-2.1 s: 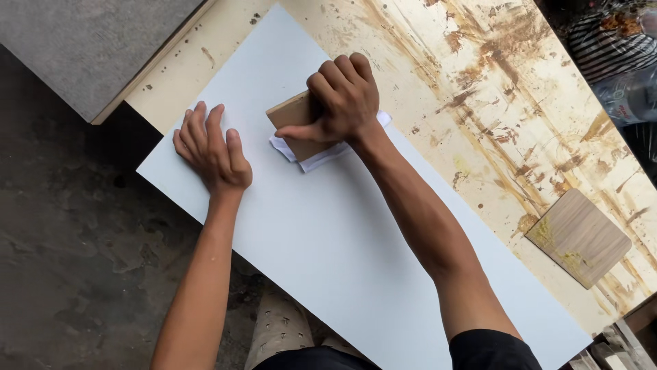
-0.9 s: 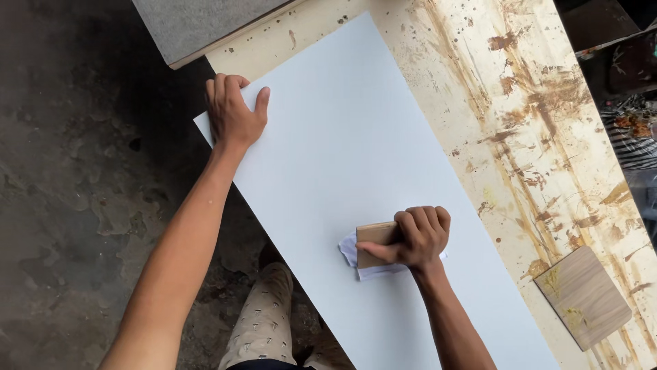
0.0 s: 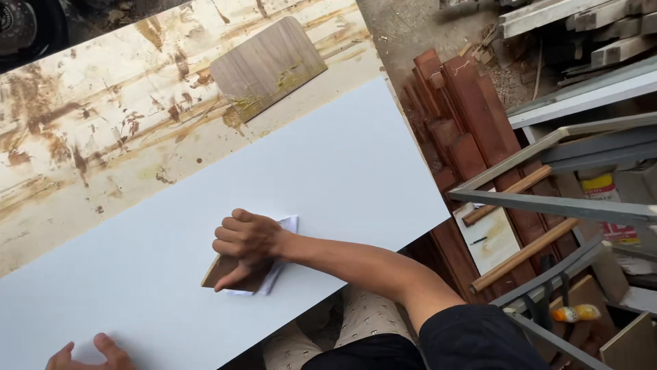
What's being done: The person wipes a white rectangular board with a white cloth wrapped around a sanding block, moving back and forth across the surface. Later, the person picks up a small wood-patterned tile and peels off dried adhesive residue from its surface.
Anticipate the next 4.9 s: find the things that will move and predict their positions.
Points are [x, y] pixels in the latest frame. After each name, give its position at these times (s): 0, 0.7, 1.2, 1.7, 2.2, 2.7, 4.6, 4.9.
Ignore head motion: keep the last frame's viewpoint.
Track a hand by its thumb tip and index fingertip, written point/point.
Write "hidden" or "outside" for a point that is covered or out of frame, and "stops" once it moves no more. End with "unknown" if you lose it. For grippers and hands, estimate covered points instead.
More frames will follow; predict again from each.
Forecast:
brown wooden sanding block: [238, 267] [389, 103] [415, 151] [447, 198] [407, 230] [390, 241] [327, 277] [222, 340]
white wiping cloth: [273, 269] [381, 137] [396, 170] [421, 208] [378, 238] [359, 246] [296, 288] [186, 358]
right hand: [217, 289]/[237, 248] [367, 89]/[398, 86] [394, 142]/[430, 141] [442, 183]/[470, 200] [408, 212]/[431, 233] [394, 220]/[427, 226] [311, 267]/[360, 260] [206, 332]/[250, 342]

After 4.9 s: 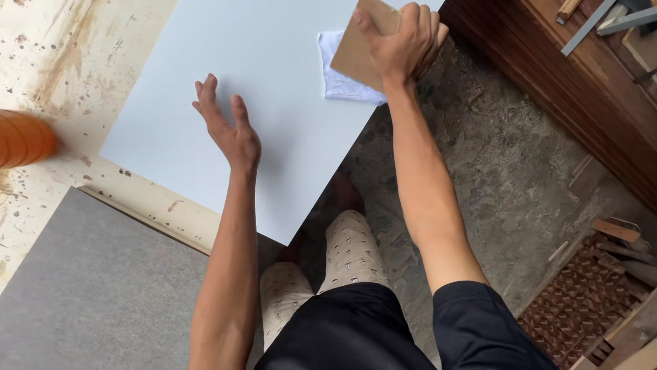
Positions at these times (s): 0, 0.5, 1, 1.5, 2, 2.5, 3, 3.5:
brown wooden sanding block: [366, 46] [274, 195] [343, 204] [358, 206] [284, 183] [300, 151] [280, 135] [288, 85]
white wiping cloth: [341, 78] [261, 226] [308, 208] [320, 211] [228, 214] [240, 138] [296, 170] [326, 123]
left hand: [236, 104]/[210, 86] [259, 227]/[233, 226] [276, 225]/[255, 228] [290, 233]/[281, 237] [292, 231]/[286, 241] [281, 228]/[273, 238] [207, 184]/[250, 145] [273, 294]/[267, 290]
right hand: [353, 21]/[396, 32] [248, 188]/[292, 175] [349, 173]/[350, 194] [352, 169]/[353, 191] [232, 148]/[275, 165] [263, 129]/[294, 133] [244, 116]/[278, 111] [228, 158]/[213, 103]

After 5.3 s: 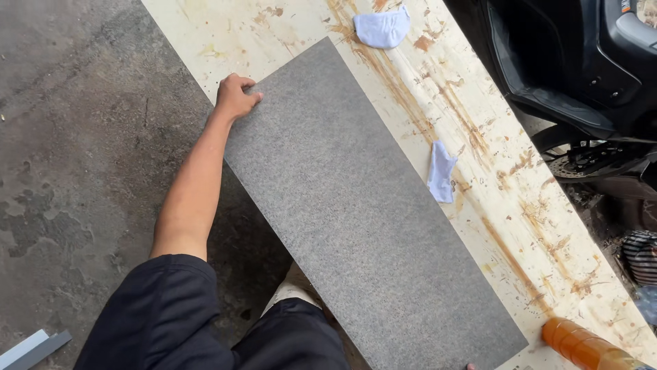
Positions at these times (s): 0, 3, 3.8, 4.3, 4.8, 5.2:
grey laminate panel: [364, 216] hidden [349, 175] stops
left hand: [262, 93]/[254, 82] outside outside outside outside outside/[324, 355]

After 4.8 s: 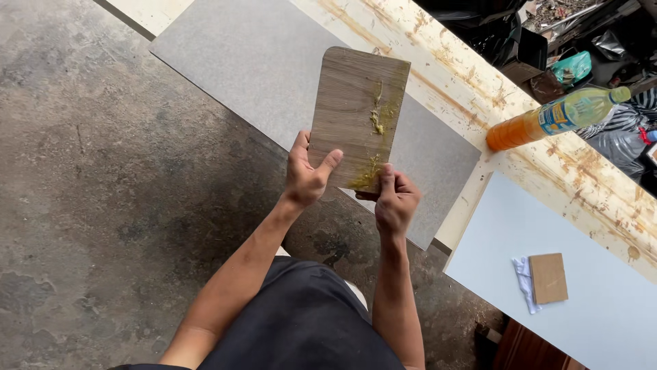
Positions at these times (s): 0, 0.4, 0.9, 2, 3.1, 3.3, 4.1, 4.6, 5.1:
wood-patterned tile with dried glue: [358, 119] [340, 96] [349, 89] [394, 103] [409, 109] [417, 103] [432, 117] [413, 100] [403, 93]
left hand: [341, 153]/[328, 145] [329, 130]/[317, 121] [340, 120]/[328, 113] [381, 134]/[371, 125] [385, 148]/[372, 143] [392, 144]/[378, 139] [403, 150]/[392, 144] [391, 140]/[377, 134] [382, 131]/[366, 122]
right hand: [389, 171]/[378, 175] [377, 142]/[363, 153] [388, 136]/[379, 140] [410, 155]/[409, 154] [416, 165]/[410, 165] [421, 166]/[417, 161] [425, 171]/[421, 172] [431, 177]/[423, 180] [405, 239]/[407, 247]

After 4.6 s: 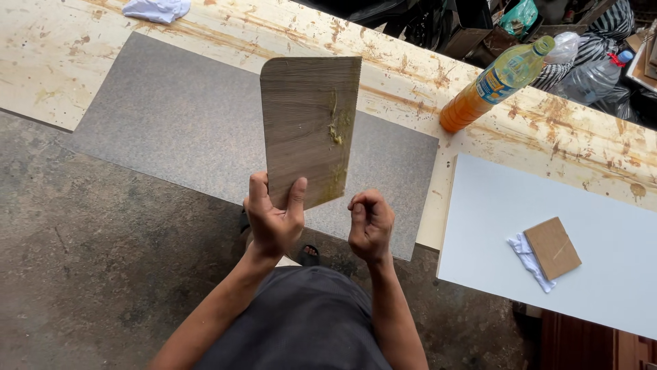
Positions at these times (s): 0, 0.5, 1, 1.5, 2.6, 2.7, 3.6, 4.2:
wood-patterned tile with dried glue: [308, 131] [293, 128] [329, 158] [334, 163] [354, 175] [334, 166] [332, 183] [319, 179]
left hand: [300, 178]/[282, 177] [284, 175]/[265, 170] [317, 203]/[301, 191] [322, 209]/[307, 196] [331, 222]/[312, 221] [321, 218]/[301, 215] [331, 217]/[325, 202] [341, 218]/[339, 221]
right hand: [362, 200]/[355, 205] [350, 278]/[355, 285] [363, 220]/[367, 201] [366, 221]/[367, 206] [393, 205]/[385, 215] [401, 203]/[391, 213] [342, 232]/[341, 217] [336, 241]/[332, 221]

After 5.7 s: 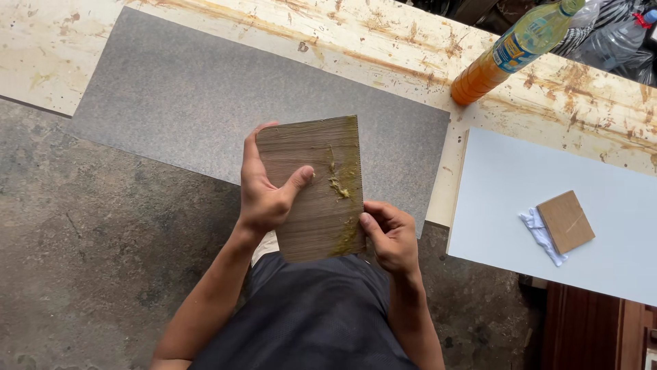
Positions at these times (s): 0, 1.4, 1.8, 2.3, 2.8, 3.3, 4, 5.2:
wood-patterned tile with dried glue: [313, 188] [306, 190] [327, 195] [331, 183] [336, 185] [329, 196] [319, 187] [357, 218]
left hand: [312, 167]/[275, 122] [305, 168]/[265, 128] [326, 178]/[287, 137] [333, 174]/[293, 137] [335, 174]/[296, 144] [327, 178]/[288, 141] [311, 171]/[275, 132] [352, 202]/[330, 161]
right hand: [363, 216]/[359, 209] [359, 211]/[357, 203] [357, 207]/[378, 183] [369, 193]/[372, 194] [380, 188]/[382, 194] [386, 201]/[393, 204] [445, 306]/[437, 296] unknown

